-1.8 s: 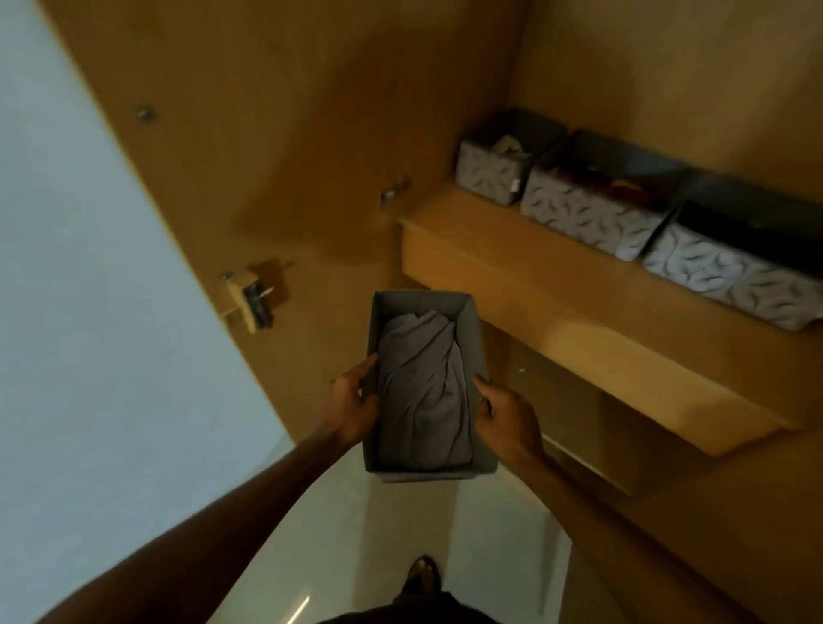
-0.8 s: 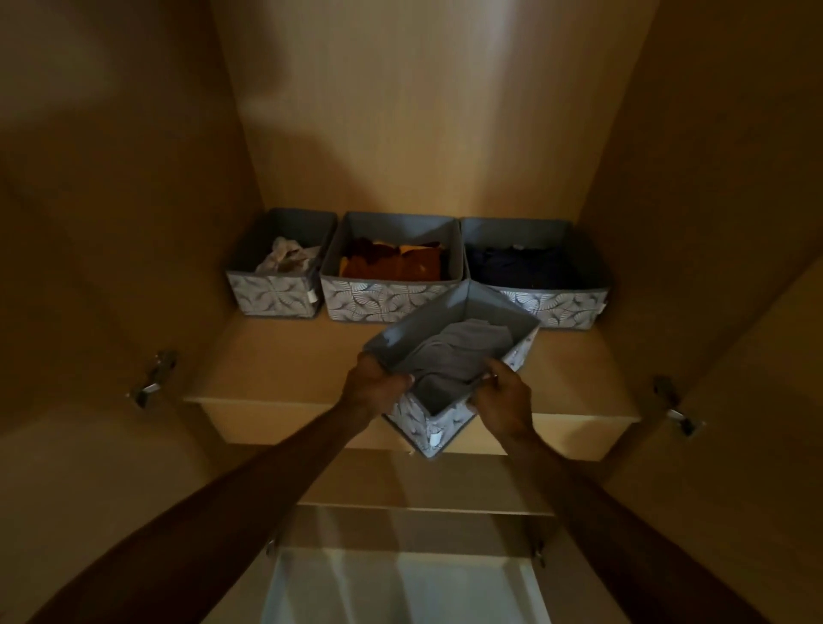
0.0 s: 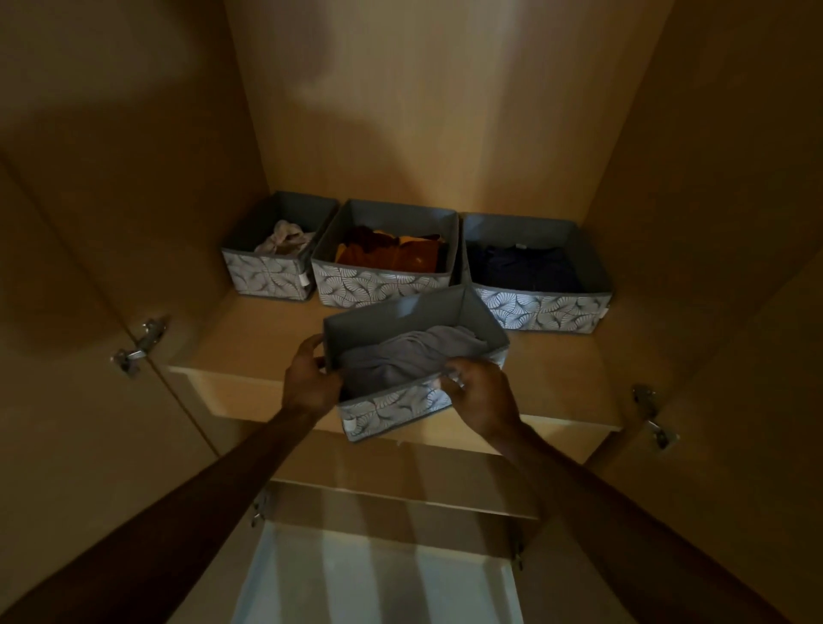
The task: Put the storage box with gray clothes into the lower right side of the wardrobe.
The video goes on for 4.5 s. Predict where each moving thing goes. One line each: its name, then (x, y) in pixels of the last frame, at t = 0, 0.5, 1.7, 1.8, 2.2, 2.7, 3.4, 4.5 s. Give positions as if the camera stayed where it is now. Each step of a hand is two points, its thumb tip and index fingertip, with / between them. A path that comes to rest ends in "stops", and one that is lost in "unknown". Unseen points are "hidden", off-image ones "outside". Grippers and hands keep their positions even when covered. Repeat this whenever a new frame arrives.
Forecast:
long patterned storage box with gray clothes: (411, 362) (476, 364) (545, 353) (546, 352) (547, 349) (543, 342) (541, 341) (555, 353)
left hand: (342, 373)/(322, 339) (407, 367)/(405, 348) (474, 368)/(470, 340) (467, 357)/(463, 334) (456, 303)/(458, 294) (495, 269)/(476, 294) (485, 267)/(473, 291) (468, 364)/(464, 349)
right hand: (437, 378)/(442, 377) (494, 377)/(503, 376) (578, 376)/(597, 365) (583, 378)/(602, 358) (537, 322)/(533, 299) (523, 310)/(518, 304) (505, 312)/(501, 289) (571, 373)/(581, 375)

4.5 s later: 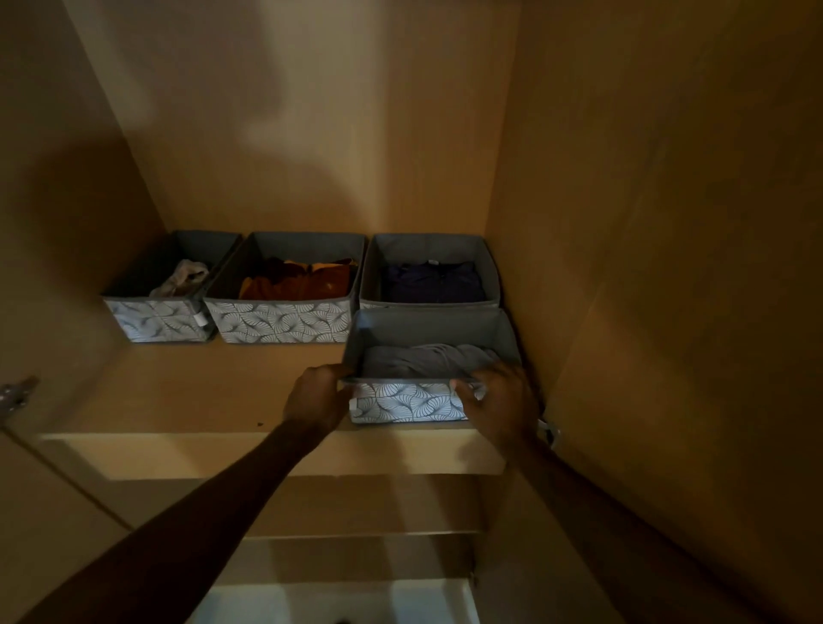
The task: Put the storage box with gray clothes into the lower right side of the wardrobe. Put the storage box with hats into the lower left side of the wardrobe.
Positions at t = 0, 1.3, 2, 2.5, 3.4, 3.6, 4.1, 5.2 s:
left hand: (359, 388)/(356, 373) outside unknown
right hand: (456, 383)/(470, 383) outside unknown

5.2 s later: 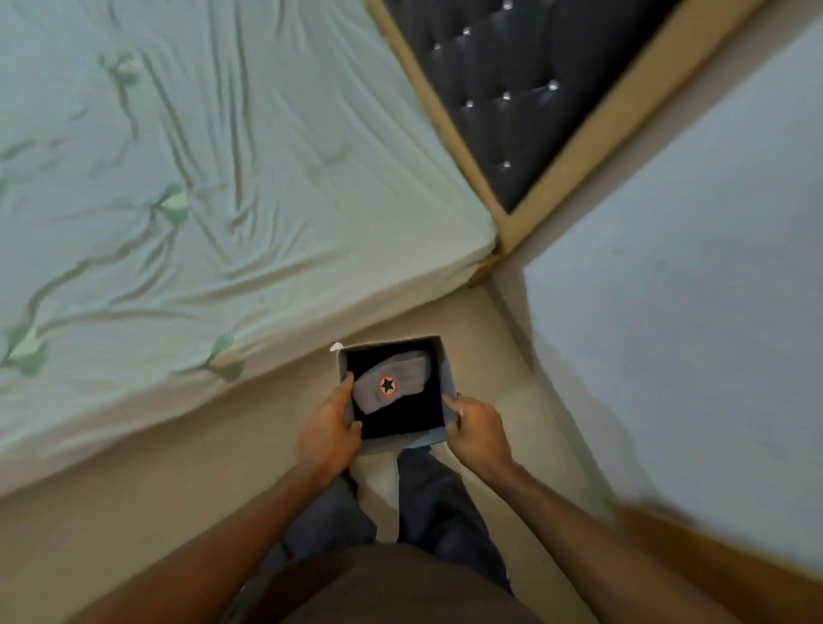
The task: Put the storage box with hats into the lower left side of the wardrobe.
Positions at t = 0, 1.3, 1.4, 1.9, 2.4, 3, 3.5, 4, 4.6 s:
small patterned storage box with star-logo hat: (395, 391) outside outside outside outside outside outside outside outside
left hand: (356, 423)/(346, 373) outside outside outside outside outside outside outside outside
right hand: (453, 419)/(442, 404) outside outside outside outside outside outside outside outside

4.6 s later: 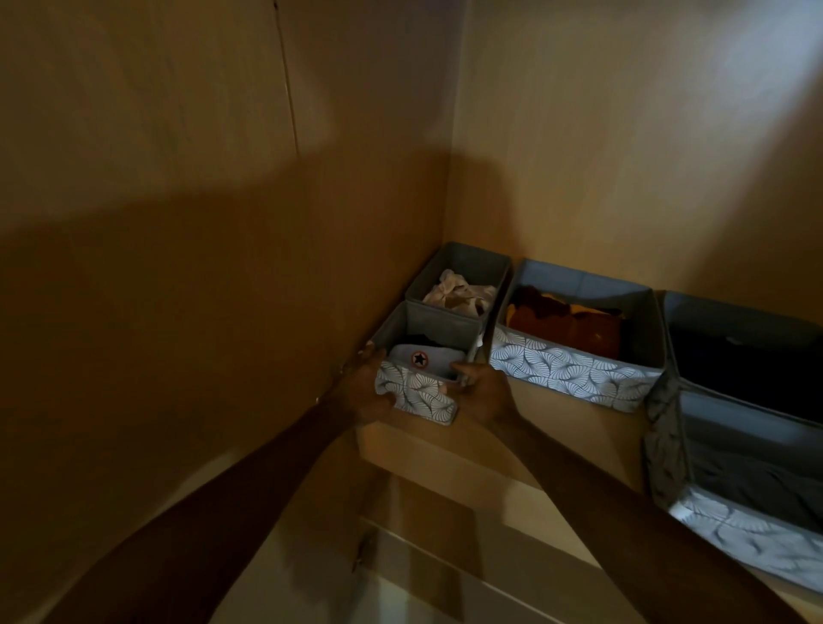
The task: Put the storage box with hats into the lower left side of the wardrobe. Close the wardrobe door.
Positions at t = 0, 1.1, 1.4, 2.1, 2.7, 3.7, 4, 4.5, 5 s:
left hand: (397, 394)/(380, 346) outside outside unknown
right hand: (440, 389)/(452, 367) outside outside unknown

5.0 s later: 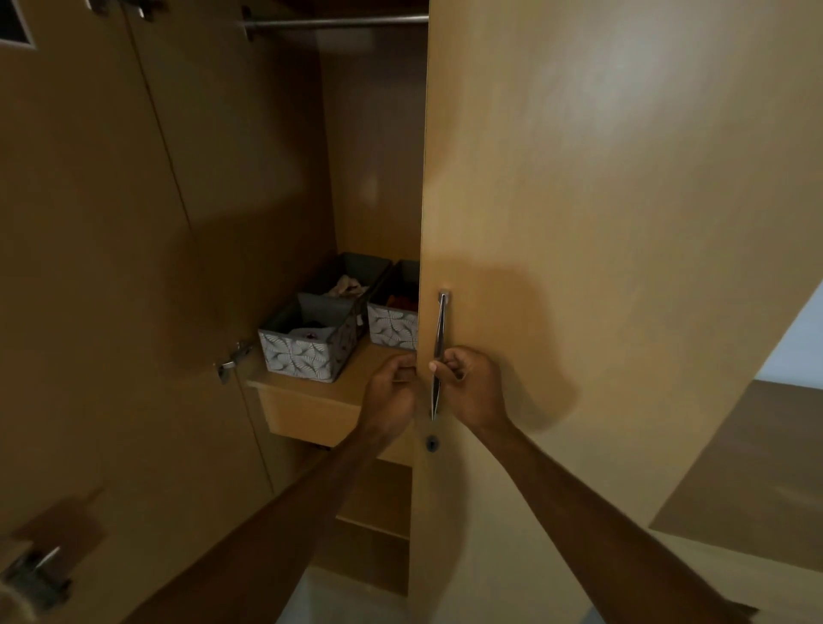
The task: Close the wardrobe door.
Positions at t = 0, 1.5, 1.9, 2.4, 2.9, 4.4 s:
wooden wardrobe door with handle and keyhole: (592, 309) (279, 525) stops
wooden wardrobe door with latch and poster: (103, 335) (103, 335) (76, 339) (223, 326) (277, 299) (306, 293)
left hand: (419, 381)/(424, 365) outside outside (101, 471)/(118, 454) (298, 406)/(301, 403) (358, 355)/(346, 344)
right hand: (431, 364)/(440, 376) (22, 498)/(36, 466) outside (111, 487)/(172, 441) (317, 400)/(364, 351) (400, 366)/(442, 293)

